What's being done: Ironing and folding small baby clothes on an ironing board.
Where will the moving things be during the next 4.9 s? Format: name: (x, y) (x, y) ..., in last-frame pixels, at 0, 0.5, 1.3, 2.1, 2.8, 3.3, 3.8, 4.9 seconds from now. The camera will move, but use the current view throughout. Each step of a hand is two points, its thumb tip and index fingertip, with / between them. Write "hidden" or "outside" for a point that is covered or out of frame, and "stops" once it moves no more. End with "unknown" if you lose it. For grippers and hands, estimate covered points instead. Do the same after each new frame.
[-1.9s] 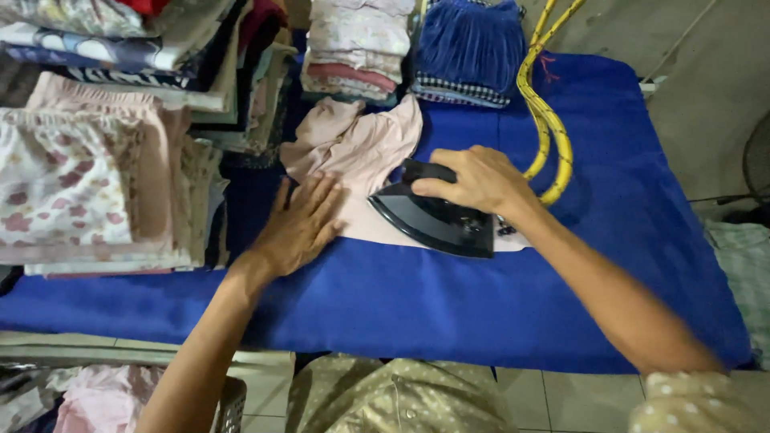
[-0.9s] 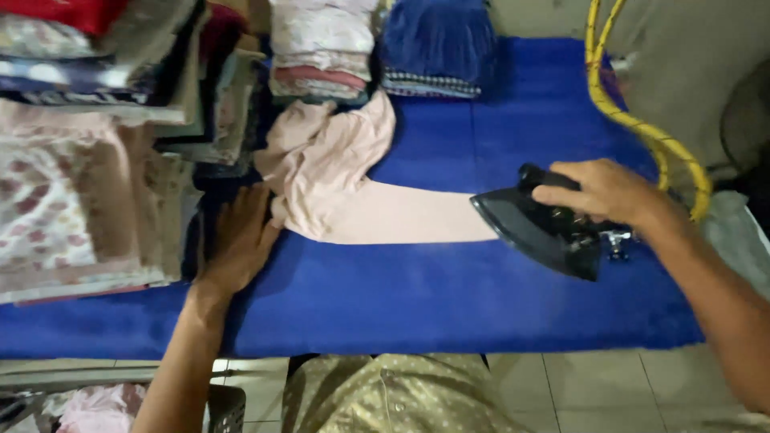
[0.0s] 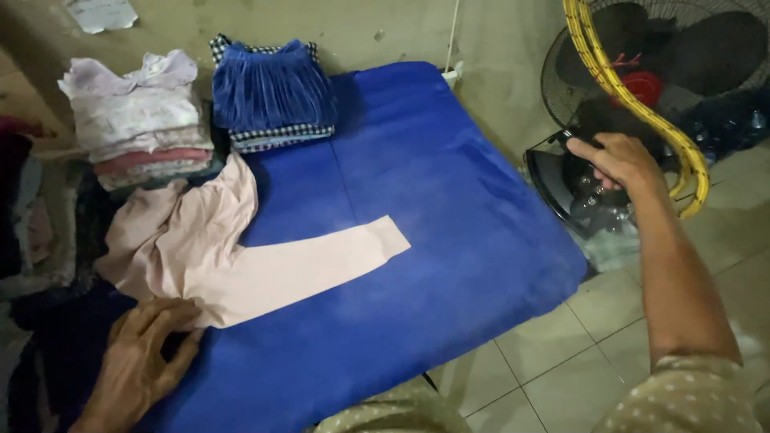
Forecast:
pale pink long-sleeved baby shirt: (211, 253) (202, 254) (171, 199) (226, 216) (330, 261) (356, 273) (361, 260) (346, 253)
left hand: (198, 335)/(197, 309) (208, 318)/(212, 292) outside/(3, 245) outside unknown
right hand: (568, 141)/(597, 134) (446, 171)/(446, 164) (325, 51)/(335, 51) (427, 88)/(437, 49) unknown

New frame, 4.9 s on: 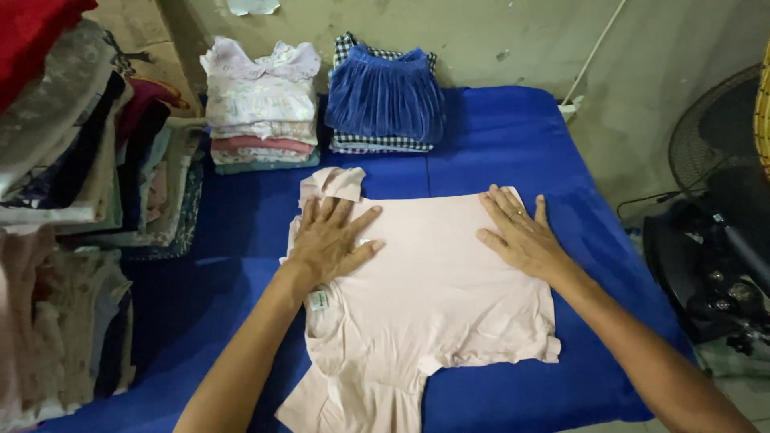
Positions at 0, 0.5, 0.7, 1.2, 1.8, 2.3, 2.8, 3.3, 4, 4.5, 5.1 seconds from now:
black steam iron: (710, 271) (710, 271) (710, 271) (716, 280) (632, 262) (469, 211) (504, 212) (397, 222) (358, 253) (367, 266) (520, 211)
left hand: (381, 246)/(377, 209) (414, 245)/(414, 208) (414, 248)/(416, 211) (413, 246)/(413, 211) (409, 240)/(408, 205) (381, 242)/(380, 209) (345, 222)/(350, 198) (301, 238)/(302, 208) (221, 202)/(234, 181) (246, 211)/(254, 191) (265, 225)/(270, 207)
right hand: (482, 234)/(483, 198) (459, 230)/(451, 199) (553, 195)/(550, 163) (719, 231)/(742, 245) (631, 214)/(658, 236) (430, 162)/(464, 157) (481, 185)/(503, 180) (359, 203)/(387, 190) (307, 241)/(333, 222) (308, 242)/(339, 220) (496, 160)/(527, 166)

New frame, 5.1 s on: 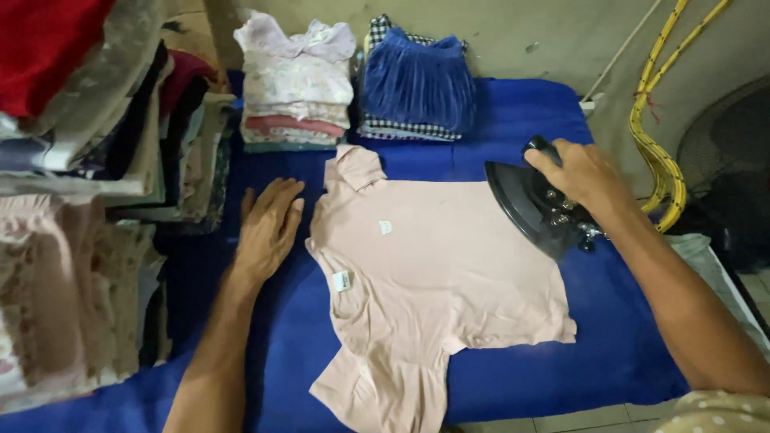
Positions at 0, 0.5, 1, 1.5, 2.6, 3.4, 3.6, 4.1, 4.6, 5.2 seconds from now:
black steam iron: (541, 202) (606, 193) (615, 196) (615, 196) (615, 196) (606, 197) (606, 195) (507, 242) (495, 268) (575, 332)
pale pink long-sleeved baby shirt: (433, 267) (436, 265) (418, 245) (420, 251) (428, 253) (424, 264) stops
left hand: (300, 203)/(303, 185) (317, 213)/(325, 192) (309, 187)/(313, 182) (403, 398)/(419, 386) (478, 379)/(501, 345) (575, 370)/(583, 322) (577, 372)/(589, 326) (572, 374)/(584, 327) (587, 425)/(615, 387) (409, 418)/(423, 396)
right hand: (529, 151)/(555, 159) (611, 139)/(632, 150) (511, 164)/(510, 157) (550, 302)/(561, 295) (580, 329)/(577, 314) (634, 174)/(645, 166) (605, 149)/(630, 162) (505, 220)/(506, 209) (483, 253)/(504, 244) (581, 324)/(607, 318)

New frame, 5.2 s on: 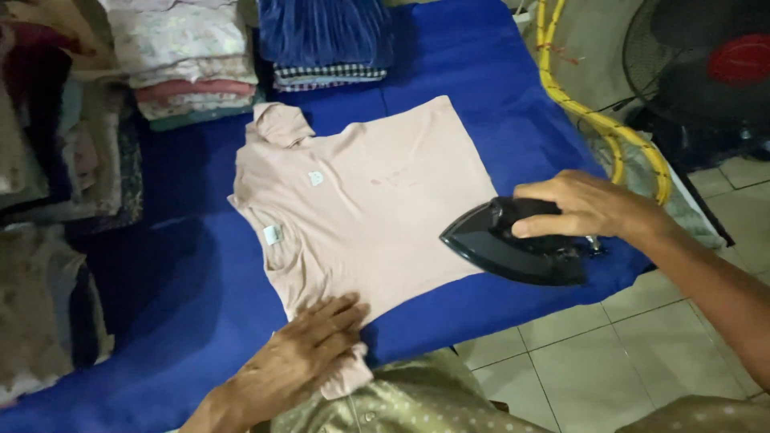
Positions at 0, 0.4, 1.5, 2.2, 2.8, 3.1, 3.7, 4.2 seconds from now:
black steam iron: (517, 243) (471, 259) (285, 293) (393, 326) (440, 221) (262, 243) (263, 244) (492, 170)
pale pink long-sleeved baby shirt: (367, 210) (367, 210) (367, 210) (367, 210) (341, 224) (320, 254) stops
left hand: (349, 352)/(364, 330) (326, 365)/(336, 352) (202, 254)/(195, 233) (203, 235)/(200, 226) (203, 179)/(206, 177) (148, 164)/(145, 153) (96, 173)/(102, 156) (187, 181)/(192, 170)
right hand: (512, 231)/(538, 221) (467, 256)/(492, 237) (245, 278)/(271, 251) (380, 324)/(388, 298) (428, 193)/(452, 194) (220, 219)/(252, 195) (218, 218)/(250, 193) (483, 117)/(511, 132)

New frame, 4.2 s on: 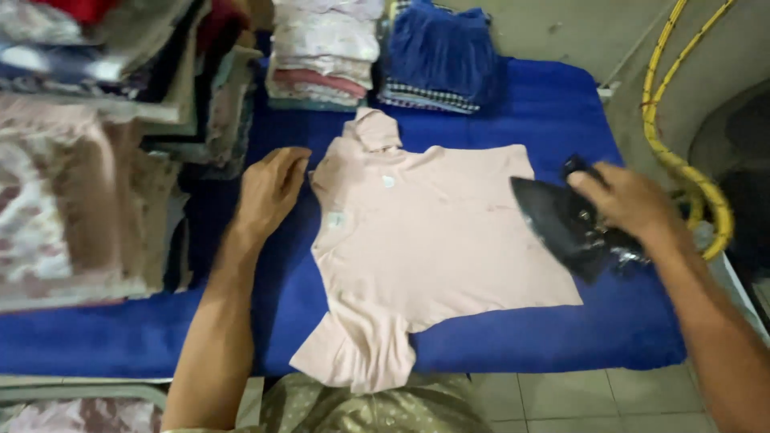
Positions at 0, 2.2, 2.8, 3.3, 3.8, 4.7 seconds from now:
black steam iron: (568, 223) (630, 203) (630, 203) (630, 203) (629, 201) (452, 174)
pale pink long-sleeved baby shirt: (427, 235) (511, 62) (452, 243) (452, 243) (455, 233) (427, 239)
left hand: (300, 162)/(306, 154) (301, 62)/(320, 24) (333, 305)/(337, 283) (393, 206)/(398, 175) (391, 231)/(401, 213) (381, 212)/(361, 165)
right hand: (574, 174)/(593, 193) (733, 110)/(728, 94) (581, 301)/(567, 290) (498, 187)/(514, 160) (626, 153)/(648, 172) (427, 141)/(454, 140)

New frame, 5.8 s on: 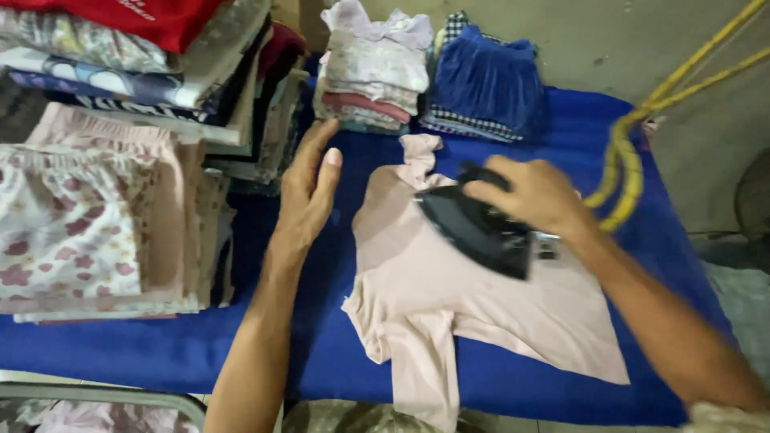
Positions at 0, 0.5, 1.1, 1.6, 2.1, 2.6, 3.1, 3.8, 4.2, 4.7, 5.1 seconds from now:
black steam iron: (481, 226) (366, 213) (603, 305) (466, 341) (436, 364) (513, 412) (548, 345) (583, 324) (566, 237) (635, 246) (735, 289)
left hand: (333, 156)/(336, 122) (317, 149)/(328, 120) (390, 340)/(388, 261) (386, 432)/(419, 417) outside (380, 289)/(386, 253) (363, 280)/(367, 248) (394, 235)/(392, 207) (393, 230)/(387, 201) (392, 229)/(384, 198) (388, 234)/(381, 205)
right hand: (468, 188)/(487, 180) (334, 177)/(351, 158) (604, 256)/(629, 268) (450, 318)/(477, 302) (404, 347)/(428, 318) (491, 387)/(471, 350) (535, 325)/(522, 295) (587, 287)/(584, 278) (550, 186)/(574, 185) (636, 183)/(656, 198) (737, 219)/(764, 236)

